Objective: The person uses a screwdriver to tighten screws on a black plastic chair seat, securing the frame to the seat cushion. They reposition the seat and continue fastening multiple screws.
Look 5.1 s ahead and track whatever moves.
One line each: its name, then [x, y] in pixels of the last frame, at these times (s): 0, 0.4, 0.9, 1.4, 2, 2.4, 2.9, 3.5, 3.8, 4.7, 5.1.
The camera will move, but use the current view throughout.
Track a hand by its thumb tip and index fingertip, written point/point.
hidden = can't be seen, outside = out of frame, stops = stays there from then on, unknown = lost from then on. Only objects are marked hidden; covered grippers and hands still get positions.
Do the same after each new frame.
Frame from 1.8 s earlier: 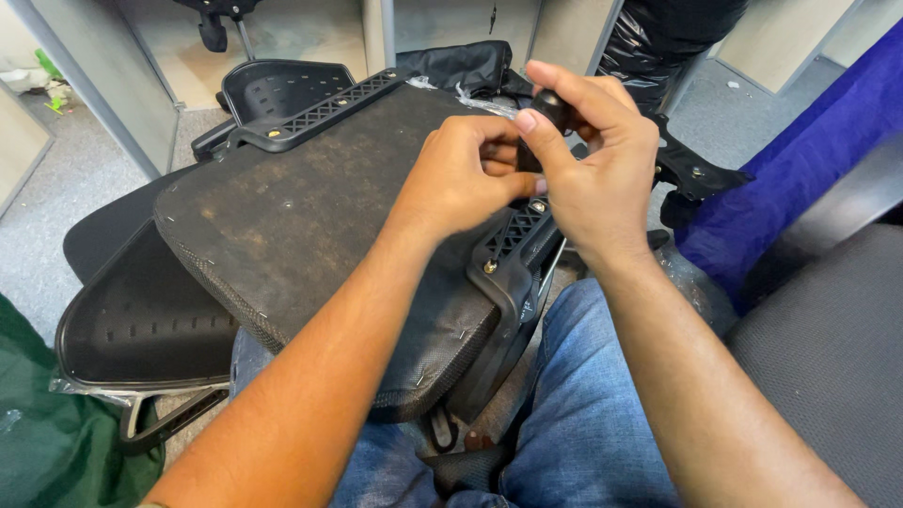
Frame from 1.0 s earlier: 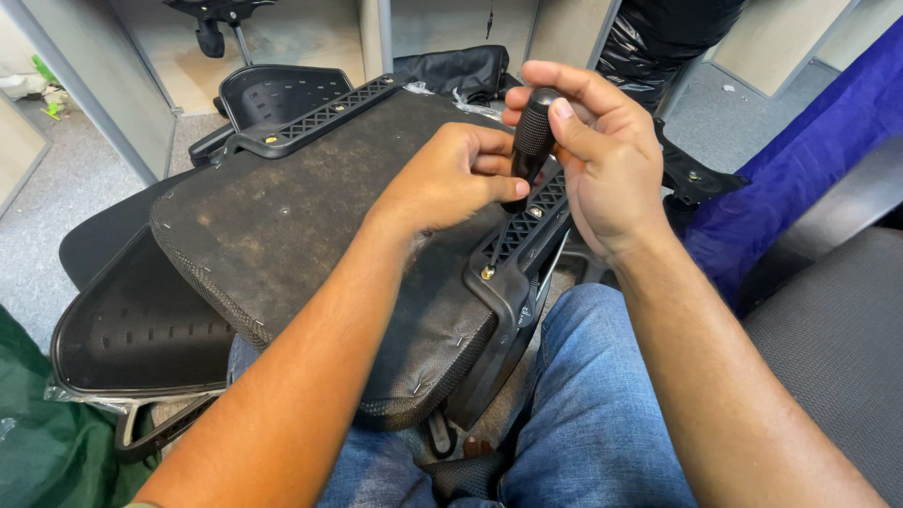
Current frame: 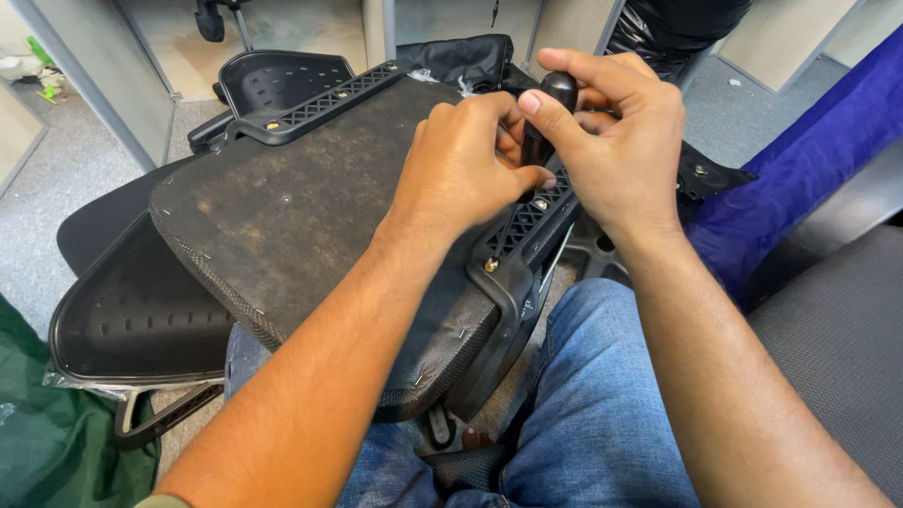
left hand: [544, 182]/[512, 153] [535, 162]/[556, 119] [543, 175]/[534, 136] [552, 179]/[519, 136] [542, 168]/[522, 133] [539, 177]/[560, 142] [551, 180]/[541, 135] [548, 178]/[518, 115] [536, 182]/[530, 129] [531, 186]/[524, 137] [545, 202]/[547, 147]
right hand: [532, 103]/[548, 58] [567, 104]/[560, 51] [540, 107]/[536, 69] [528, 103]/[533, 64] [527, 93]/[533, 48] [546, 104]/[540, 48] [546, 92]/[557, 56] [535, 100]/[546, 58] [576, 79]/[557, 50] [577, 80]/[547, 63] [573, 95]/[554, 72]

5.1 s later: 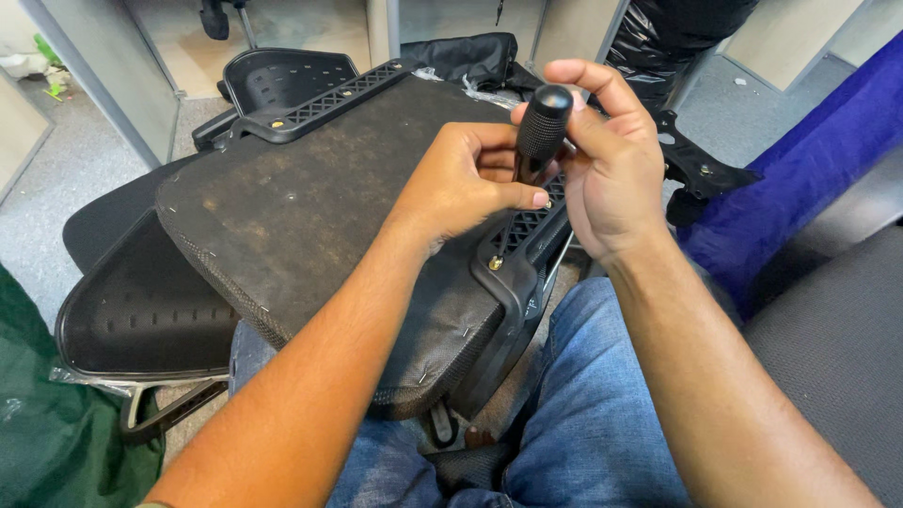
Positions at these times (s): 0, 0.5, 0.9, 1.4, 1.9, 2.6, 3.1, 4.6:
black-handled screwdriver: [533, 152] [493, 126] [466, 214] [463, 229] [490, 215] [547, 223] [606, 230] [662, 179]
black plastic lattice armrest: [519, 257] [519, 257] [519, 257] [519, 257] [519, 257] [549, 259] [545, 291] [529, 255]
small metal screw: [495, 262] [493, 261] [490, 259] [500, 248] [668, 257] hidden hidden hidden
left hand: [545, 202]/[547, 148] [514, 158]/[503, 133] [480, 230]/[464, 225] [477, 242]/[460, 236] [500, 233]/[482, 226] [548, 247]/[531, 222] [611, 259]/[581, 234] [551, 240]/[530, 201]
right hand: [573, 96]/[555, 73] [499, 263]/[512, 255] [488, 262]/[512, 262] [511, 248]/[516, 239] [672, 265]/[687, 253] [867, 345]/[883, 337] [731, 265]/[725, 230] [682, 138]/[675, 103]

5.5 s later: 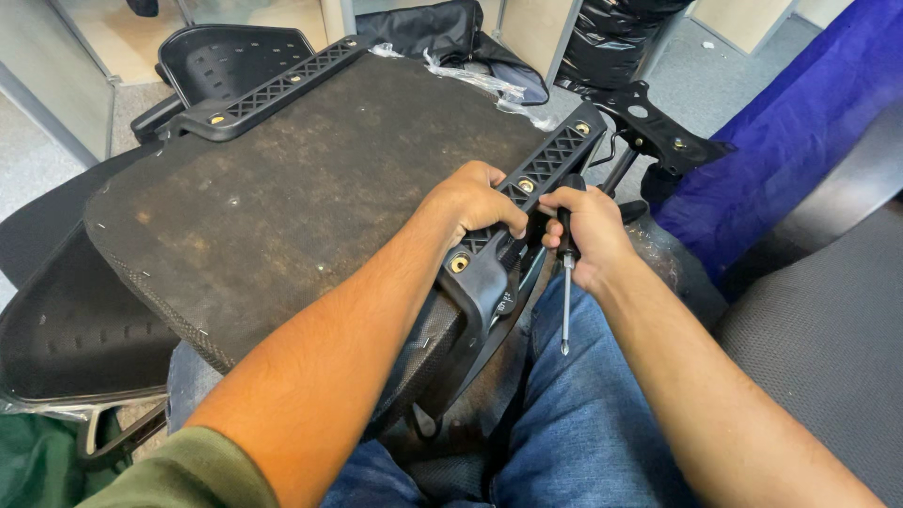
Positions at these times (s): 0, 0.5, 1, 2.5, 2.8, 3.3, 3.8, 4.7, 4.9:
black-handled screwdriver: [567, 233] [566, 228] [560, 185] outside outside [877, 300] [891, 339] [891, 339] hidden
black chair seat cushion: [308, 207] [308, 207] [308, 207] [308, 207] [308, 207] [308, 207] [308, 207] [332, 205] [332, 204]
black plastic lattice armrest: [494, 247] [492, 250] [492, 255] [545, 254] [546, 255] [553, 253] [650, 248] [641, 219] [650, 187]
left hand: [517, 232]/[516, 209] [516, 231]/[511, 209] [518, 238]/[520, 217] [515, 237]/[515, 217] [516, 237]/[516, 218] [519, 233]/[516, 215] [583, 220]/[574, 219] [520, 224]/[520, 201] [518, 227]/[519, 207]
right hand: [547, 196]/[560, 197] [543, 197]/[564, 187] [524, 187]/[550, 154] outside [899, 316]/outside [886, 298]/outside [576, 263]/[573, 243] [614, 200]/[628, 205] [635, 173]/[661, 174]

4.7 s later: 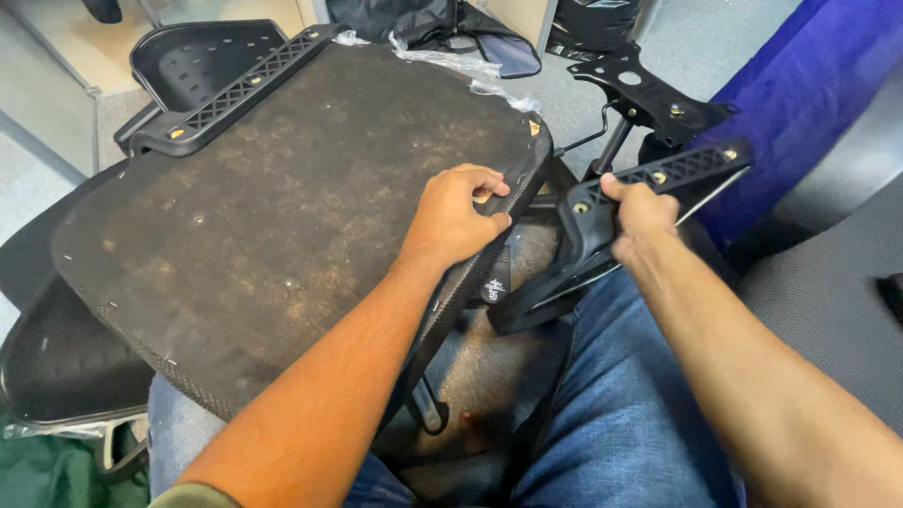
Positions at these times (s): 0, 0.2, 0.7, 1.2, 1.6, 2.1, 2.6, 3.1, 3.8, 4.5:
black chair seat cushion: [296, 214] [297, 213] [316, 204] [319, 203] [311, 203] [313, 209] [334, 215] [345, 195] [386, 184] [384, 174]
black plastic lattice armrest: [628, 219] [633, 175] [640, 144] [576, 142] [571, 146] [547, 155] stops
left hand: [502, 218]/[501, 193] [501, 221]/[501, 199] [500, 222]/[500, 194] [498, 224]/[497, 192] [497, 228]/[498, 195] [442, 223]/[438, 178] [250, 229]/[176, 205] [171, 243]/[168, 239] [290, 284]/[283, 276] [243, 288]/[188, 257]
right hand: [607, 180]/[622, 183] [629, 148]/[657, 146] [672, 93]/[699, 98] [617, 109]/[640, 119] [595, 143]/[621, 142] [561, 164]/[553, 172] [444, 228]/[471, 222] [452, 172]/[471, 175] [529, 145]/[554, 158] [511, 133]/[532, 147]

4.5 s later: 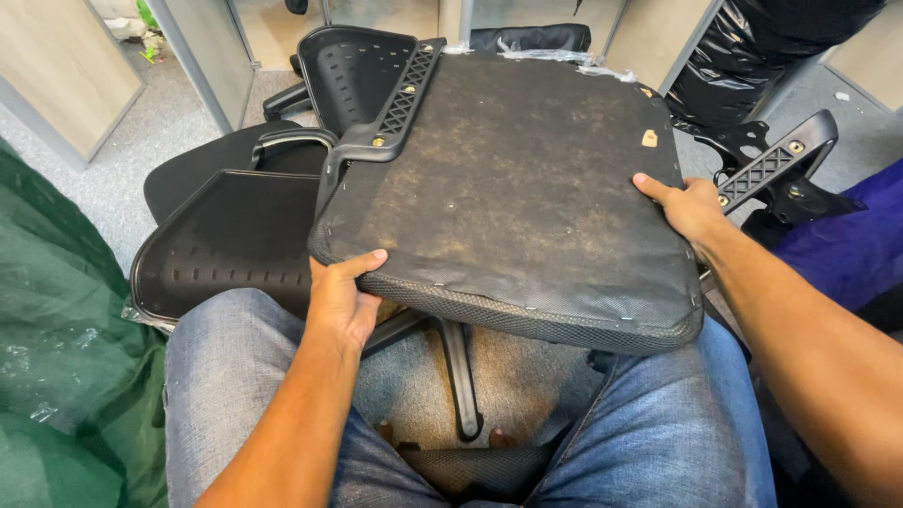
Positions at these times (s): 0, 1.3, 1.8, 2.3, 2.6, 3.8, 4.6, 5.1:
black chair seat cushion: [515, 190] [507, 196] [489, 193] [466, 183] [454, 179] [456, 181] [480, 245] [519, 257]
left hand: [382, 257]/[339, 221] [415, 321]/[400, 305] [556, 349]/[522, 367] [494, 319]/[519, 337] [356, 189]/[343, 155] [266, 206]/[245, 204] [320, 224]/[248, 207] [327, 227]/[322, 224]
right hand: [640, 180]/[652, 198] [556, 228]/[609, 185] [521, 195]/[563, 161] [512, 190]/[544, 150] [517, 182]/[530, 141] [563, 159]/[596, 138] [604, 273]/[663, 247] [661, 340]/[716, 302]

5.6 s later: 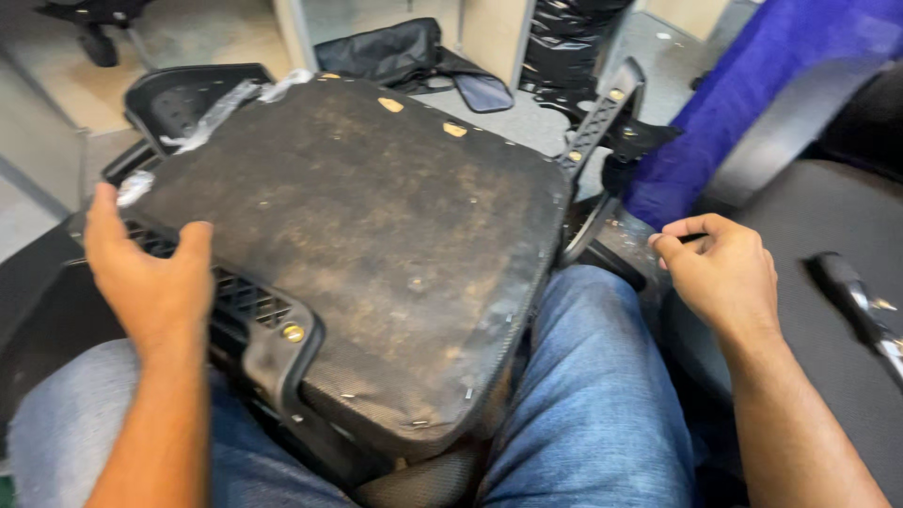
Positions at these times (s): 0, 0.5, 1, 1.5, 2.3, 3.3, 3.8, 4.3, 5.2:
black-handled screwdriver: [855, 303] [813, 269] [852, 254] [763, 230] [183, 188] [144, 216] [102, 231] [37, 246] [58, 251]
black chair seat cushion: [360, 247] [333, 240] [337, 239] [360, 250] [379, 249] stops
left hand: [192, 234]/[105, 196] [211, 237]/[179, 208] [254, 271]/[127, 250] [249, 277]/[168, 262] [293, 306]/[276, 315] [295, 302]/[292, 311] [295, 302]/[282, 316] [288, 296]/[295, 309] [286, 298]/[308, 306]
right hand: [659, 243]/[672, 239] [802, 261]/[844, 244] [818, 260]/[861, 244] [770, 166]/[735, 186] [301, 52]/[272, 128] [268, 97]/[251, 167] [222, 118]/[228, 190] [162, 100]/[193, 180] [179, 127]/[185, 146]

